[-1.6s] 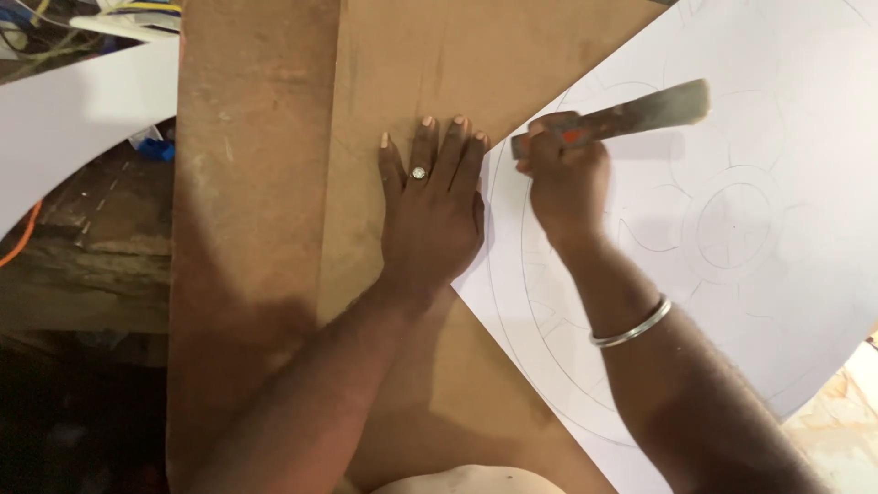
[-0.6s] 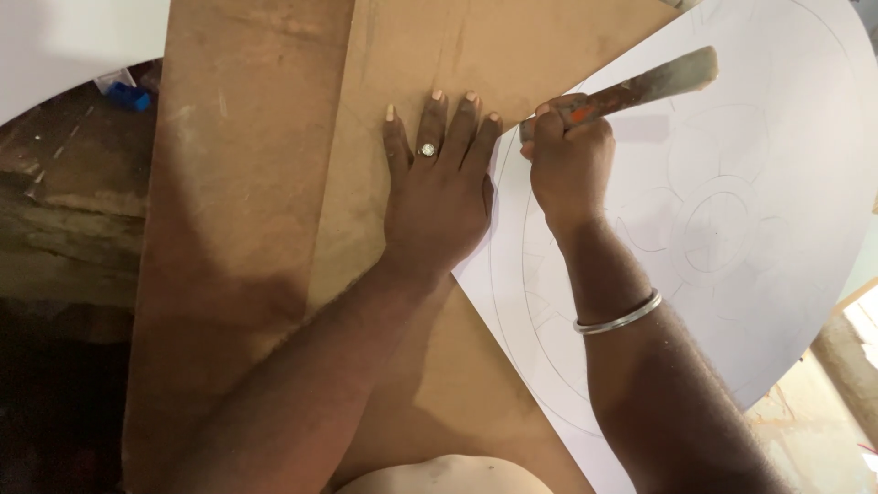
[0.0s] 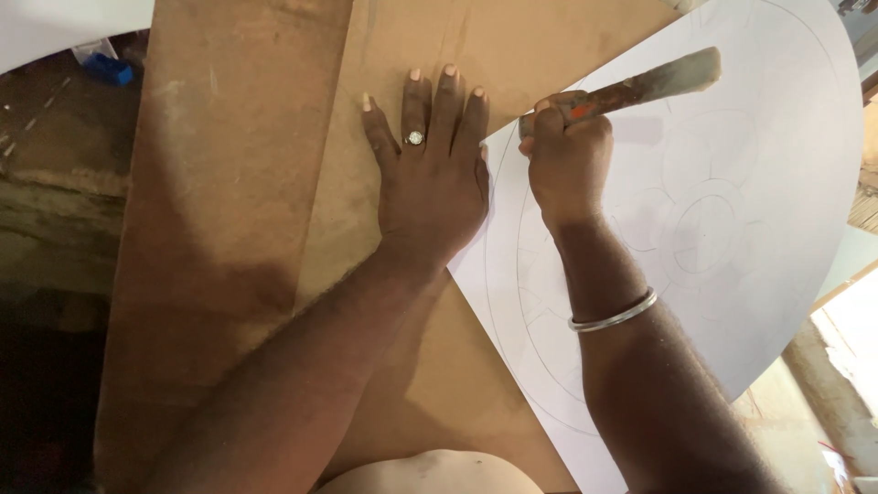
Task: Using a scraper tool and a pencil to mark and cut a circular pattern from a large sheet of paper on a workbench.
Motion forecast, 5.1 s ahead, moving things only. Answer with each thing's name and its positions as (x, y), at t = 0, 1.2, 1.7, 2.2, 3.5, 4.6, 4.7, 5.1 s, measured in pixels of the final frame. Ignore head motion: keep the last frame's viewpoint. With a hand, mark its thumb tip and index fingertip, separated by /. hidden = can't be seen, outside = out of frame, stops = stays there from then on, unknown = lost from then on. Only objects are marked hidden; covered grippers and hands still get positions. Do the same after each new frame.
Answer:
flat metal scraper blade: (621, 93) (616, 101) (609, 108) (602, 120) (588, 146) (572, 178) (572, 181) (568, 192)
left hand: (481, 149)/(473, 91) (478, 147)/(472, 92) (478, 150)/(472, 92) (473, 153)/(472, 94) (468, 160)/(469, 96) stops
right hand: (548, 111)/(531, 122) (539, 119)/(526, 132) (535, 127)/(525, 139) (532, 142)/(519, 150) (521, 168)/(510, 174) (506, 196)/(499, 203) (504, 198)/(499, 205) (504, 208)/(498, 216)

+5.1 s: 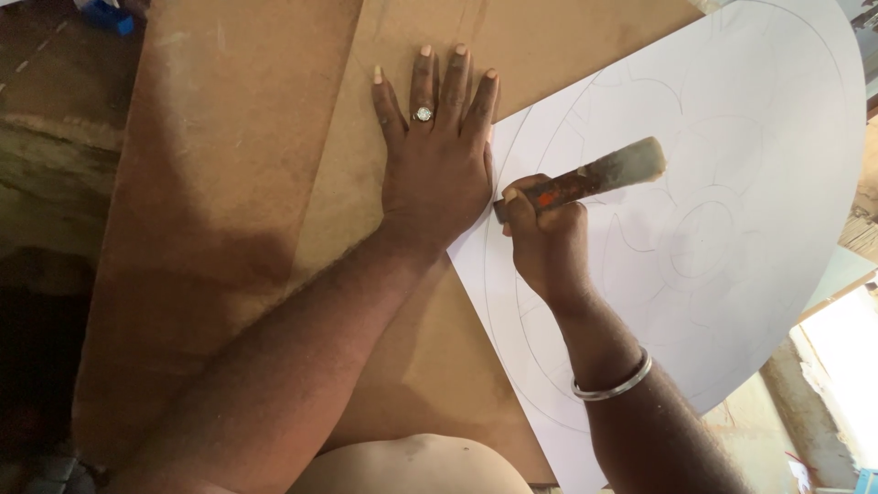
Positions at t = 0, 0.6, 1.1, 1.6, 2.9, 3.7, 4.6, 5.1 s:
flat metal scraper blade: (580, 182) (573, 205) (566, 219) (559, 237) (549, 271) (546, 300) (544, 328) (551, 351)
left hand: (481, 134)/(485, 73) (480, 131)/(485, 74) (482, 132)/(484, 73) (481, 132)/(483, 72) (517, 163)/(476, 66) (512, 162)/(471, 69) stops
right hand: (513, 193)/(505, 201) (508, 213)/(502, 220) (505, 229)/(498, 231) (498, 246)/(493, 249) (493, 282)/(489, 280) (486, 305)/(488, 309) (492, 332)/(491, 337) (495, 344)/(492, 343)

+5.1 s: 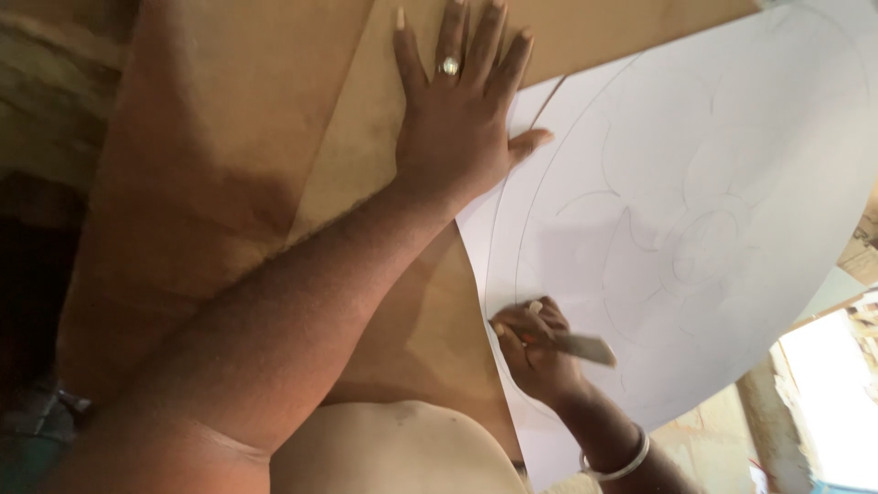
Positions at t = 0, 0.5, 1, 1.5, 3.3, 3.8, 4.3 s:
flat metal scraper blade: (556, 339) (540, 362) (535, 295) (537, 264) (621, 123) (614, 115) (611, 116)
large white paper sheet with circular pencil pattern: (690, 243) (718, 247) (748, 244) (760, 240) (697, 156) stops
left hand: (547, 138)/(520, 31) (527, 140)/(521, 55) (567, 214)/(600, 132) (543, 196)/(577, 99) unknown
right hand: (500, 324)/(497, 323) (534, 310)/(541, 291) (540, 251)/(548, 220) (550, 221)/(558, 185) (548, 119)/(534, 135) (538, 119)/(527, 137) (534, 123)/(523, 139)

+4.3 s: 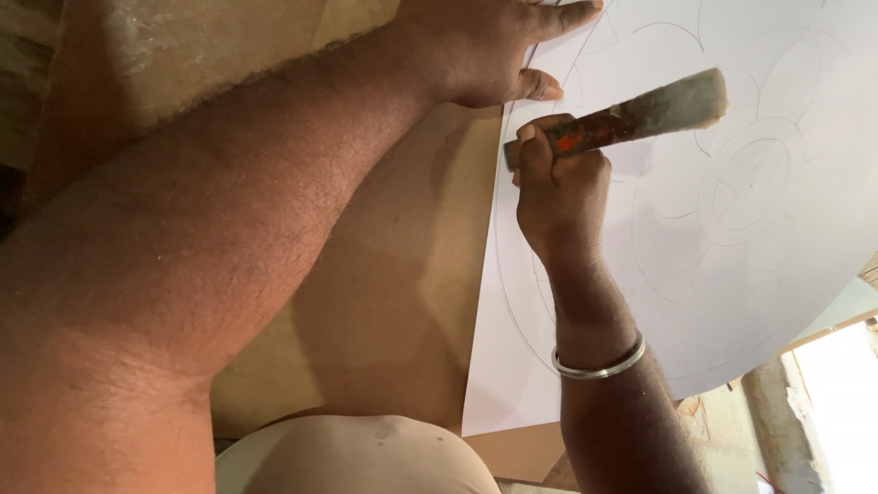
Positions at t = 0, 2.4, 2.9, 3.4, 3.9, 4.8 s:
flat metal scraper blade: (616, 123) (583, 174) (580, 189) (576, 205) (572, 227) (569, 250)
right hand: (531, 130)/(518, 146) (507, 183)/(505, 208) (506, 200)/(502, 209) (507, 216)/(503, 226) (506, 235)/(502, 241) (502, 257)/(508, 270)

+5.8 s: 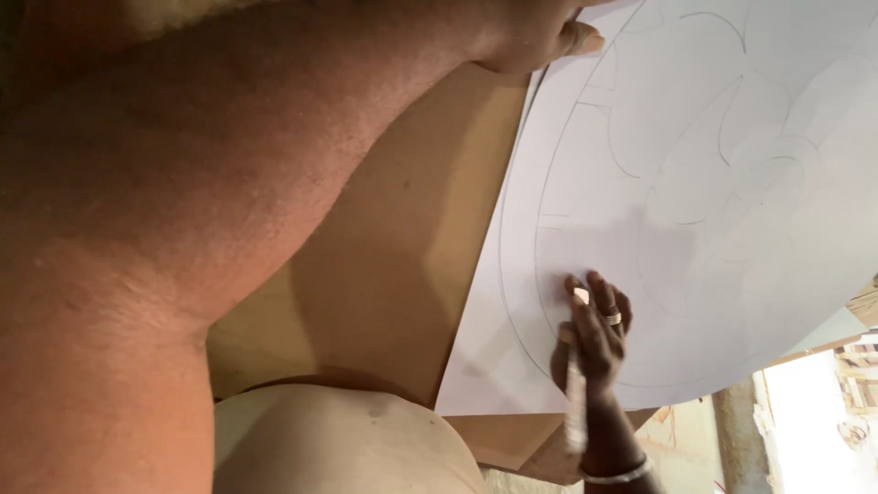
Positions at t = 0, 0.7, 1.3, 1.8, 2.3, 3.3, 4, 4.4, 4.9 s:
flat metal scraper blade: (578, 370) (551, 331) (549, 311) (567, 194) (668, 169) (712, 18) (706, 17) (698, 21) (685, 36)
large white paper sheet with circular pencil pattern: (741, 199) (741, 215) (757, 209) (772, 171) (759, 155) stops
left hand: (602, 43)/(563, 38) (563, 127)/(621, 12) (493, 258)/(516, 157) (567, 56)/outside (546, 50)/outside (538, 44)/outside (535, 42)/outside stops
right hand: (566, 321)/(573, 293) (558, 286)/(569, 259) (561, 272)/(575, 243) (600, 150)/(641, 105) (641, 109)/(658, 68) (618, 23)/(595, 35) (608, 31)/(586, 45) (601, 39)/(583, 50) (592, 51)/(574, 63)

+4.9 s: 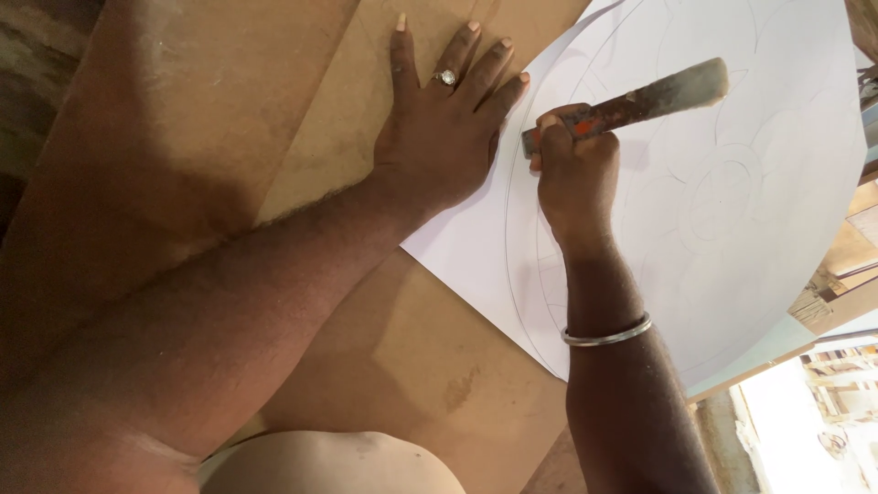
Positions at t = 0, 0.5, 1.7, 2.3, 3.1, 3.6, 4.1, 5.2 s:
flat metal scraper blade: (626, 108) (619, 121) (600, 163) (595, 180) (589, 208) (587, 224) (583, 241) (578, 278)
right hand: (550, 123)/(536, 134) (545, 137)/(531, 148) (532, 176)/(520, 184) (531, 195)/(520, 203) (527, 222)/(517, 228) (528, 238)/(518, 245) (525, 252)/(519, 260) (524, 285)/(520, 291)

